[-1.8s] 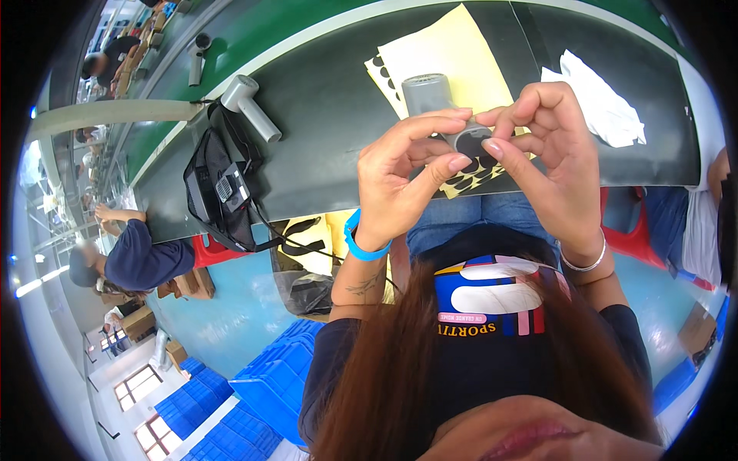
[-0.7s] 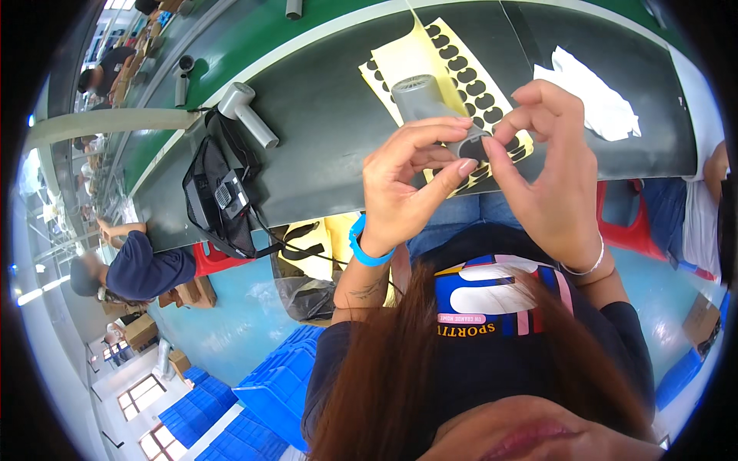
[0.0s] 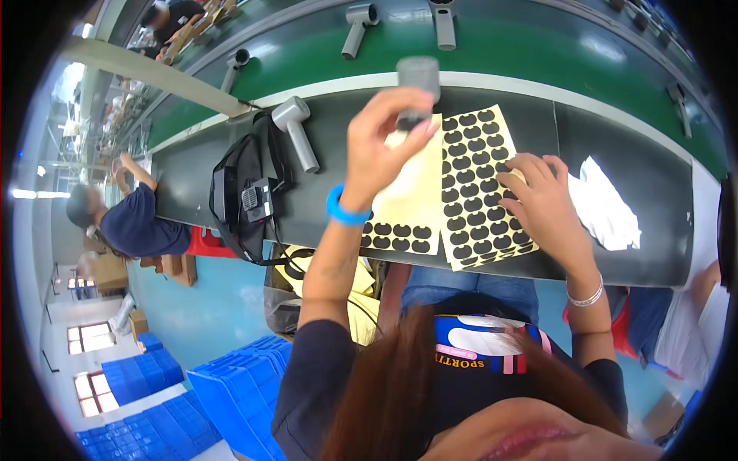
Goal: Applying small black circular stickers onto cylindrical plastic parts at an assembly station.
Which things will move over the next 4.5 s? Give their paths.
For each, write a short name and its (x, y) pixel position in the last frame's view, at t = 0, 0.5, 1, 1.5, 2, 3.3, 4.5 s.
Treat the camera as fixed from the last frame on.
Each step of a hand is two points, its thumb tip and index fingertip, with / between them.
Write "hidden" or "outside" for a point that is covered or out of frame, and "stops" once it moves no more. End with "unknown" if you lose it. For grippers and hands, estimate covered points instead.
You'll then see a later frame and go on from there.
gray plastic hair dryer housing: (416, 92) (499, 5) (313, 34) stops
gray plastic hair dryer housing: (444, 23) (444, 23) (444, 23) (444, 23) (444, 23) (345, 29) (490, 229)
mostly used yellow sticker sheet: (406, 194) (406, 194) (406, 194) (421, 156) (479, 158) stops
white cloth: (603, 207) (603, 207) (594, 201) (616, 202) (640, 153) (489, 130) (489, 130)
left hand: (431, 126)/(428, 102) (512, 43)/(512, 29) (394, 139)/(387, 119) (396, 169)/(394, 149) (474, 153)/(471, 114) (343, 45)/(328, 45) (486, 255)/(503, 225)
right hand: (507, 200)/(505, 184) (482, 216)/(475, 190) (587, 199)/(590, 174) (621, 195)/(622, 186) (656, 152)/(659, 135) (522, 205)/(524, 202) (522, 260)/(548, 224)

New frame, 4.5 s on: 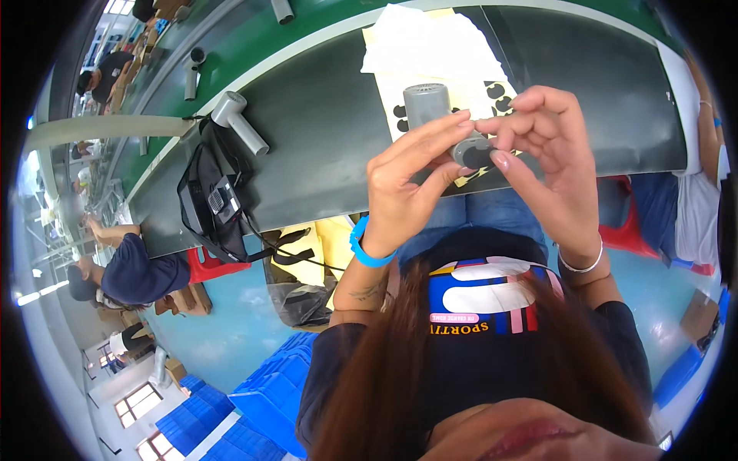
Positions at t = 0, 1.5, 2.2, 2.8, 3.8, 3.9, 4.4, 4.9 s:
gray plastic hair dryer housing: (438, 118) (441, 115) (403, 116) outside outside stops
gray plastic hair dryer housing: hidden hidden hidden hidden outside outside (442, 88) (448, 96)
black round sticker: (477, 157) (484, 156) (378, 149) hidden hidden hidden hidden hidden
left hand: (462, 168)/(467, 126) (475, 172)/(478, 130) (385, 152)/(387, 118) outside outside outside (444, 119)/(456, 81) (466, 143)/(475, 100)
right hand: (502, 157)/(516, 103) (512, 158)/(522, 104) (507, 108)/(502, 85) (460, 125)/(462, 118) (513, 124)/(516, 114) (519, 126)/(524, 119) (545, 131)/(554, 115) (517, 139)/(534, 110)

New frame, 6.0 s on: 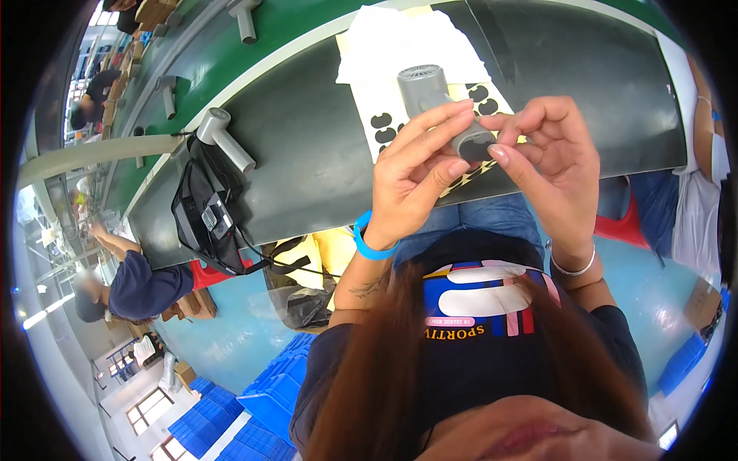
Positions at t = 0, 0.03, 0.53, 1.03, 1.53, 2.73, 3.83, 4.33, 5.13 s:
gray plastic hair dryer housing: (436, 104) (436, 103) (442, 100) (447, 99) (456, 104) (454, 93) (411, 122) (373, 52) outside
black round sticker: (476, 150) (476, 149) (477, 149) (480, 152) (481, 155) (478, 152) hidden (392, 111) outside
left hand: (465, 161)/(468, 114) (465, 161)/(468, 114) (466, 160)/(469, 113) (466, 161)/(472, 115) (468, 164)/(476, 121) (467, 153)/(477, 125) (407, 163)/(407, 139) (408, 127)/(396, 83) outside

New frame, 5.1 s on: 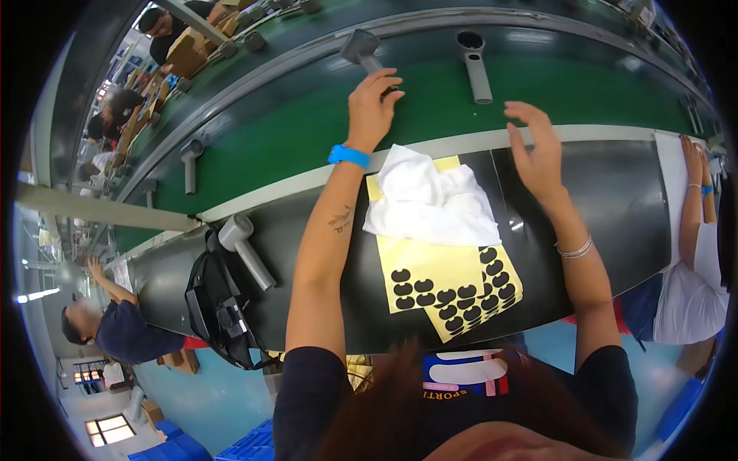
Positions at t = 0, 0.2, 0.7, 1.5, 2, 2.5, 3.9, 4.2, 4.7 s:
gray plastic hair dryer housing: (367, 56) (368, 63) (347, 67) (347, 68) (269, 125) stops
gray plastic hair dryer housing: (475, 67) (475, 67) (475, 67) (475, 67) (475, 67) (475, 67) (354, 80) (334, 115) (422, 252)
mostly used yellow sticker sheet: (424, 240) (424, 240) (424, 240) (424, 240) (424, 240) (427, 246) (433, 260) stops
black round sticker: (388, 116) (383, 92) (371, 75) hidden hidden hidden hidden hidden hidden
black round sticker: hidden hidden hidden hidden hidden hidden (510, 268) (516, 280) (495, 326)
left hand: (401, 93)/(400, 81) (397, 91)/(389, 73) (380, 87)/(367, 61) (364, 102)/(355, 73) (380, 192)/(375, 163) (420, 241)/(420, 216) (359, 109)/(337, 108) (327, 116)/(307, 93) (424, 319)/(429, 304)
right hand: (514, 127)/(511, 111) (502, 139)/(499, 125) (517, 137)/(517, 122) (515, 138)/(513, 129) (512, 131)/(510, 121) (434, 277)/(432, 270) (519, 272)/(520, 270) (525, 281)/(527, 278) (501, 326)/(527, 298)

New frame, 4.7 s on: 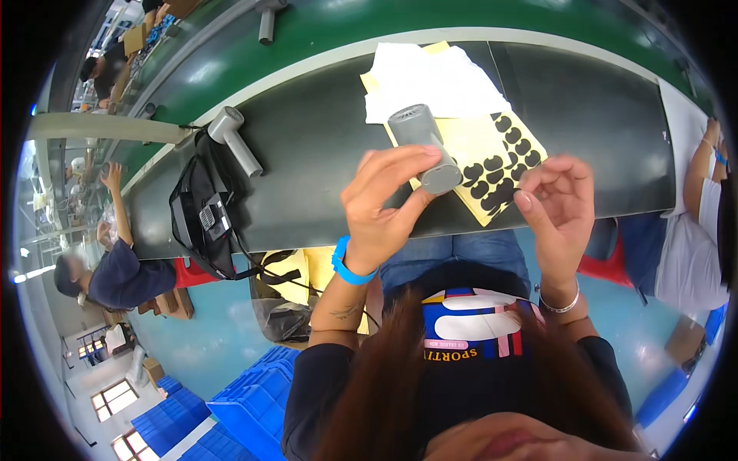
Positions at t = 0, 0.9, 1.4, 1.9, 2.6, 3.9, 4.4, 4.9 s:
gray plastic hair dryer housing: (423, 143) (435, 152) (437, 152) (439, 152) (441, 153) (439, 157) stops
black round sticker: (510, 192) (469, 203) stops
left hand: (427, 186)/(433, 157) (455, 218)/(462, 170) (457, 216)/(463, 171) stops
right hand: (517, 194)/(543, 160) (491, 201)/(514, 163) (493, 200)/(517, 164) (494, 198)/(516, 168) (493, 200)/(516, 167) (494, 202)/(521, 176) stops

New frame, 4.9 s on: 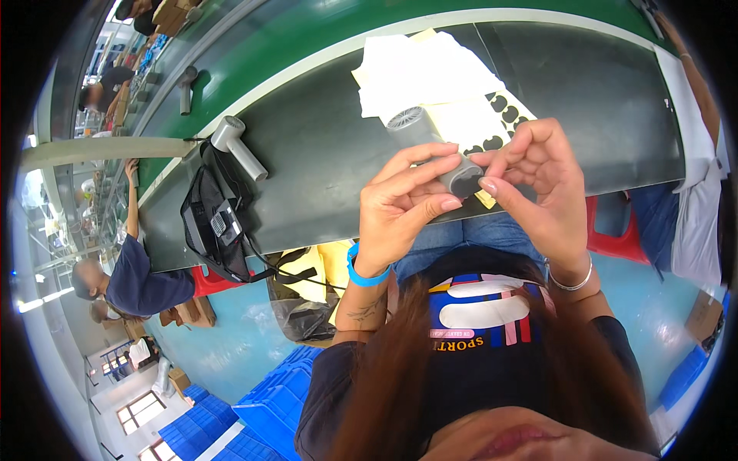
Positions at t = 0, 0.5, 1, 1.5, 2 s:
gray plastic hair dryer housing: (423, 141) (424, 141) (425, 142) (424, 143) (401, 147)
black round sticker: (465, 186) (465, 186) (466, 190) (461, 190) (426, 178)
left hand: (454, 201)/(455, 157) (455, 200)/(456, 161) (455, 204)/(458, 164) (449, 201)/(452, 167) (412, 191)/(381, 136)
right hand: (489, 179)/(511, 152) (489, 180)/(511, 153) (487, 182)/(508, 152) (484, 184)/(495, 148) (435, 170)/(405, 162)

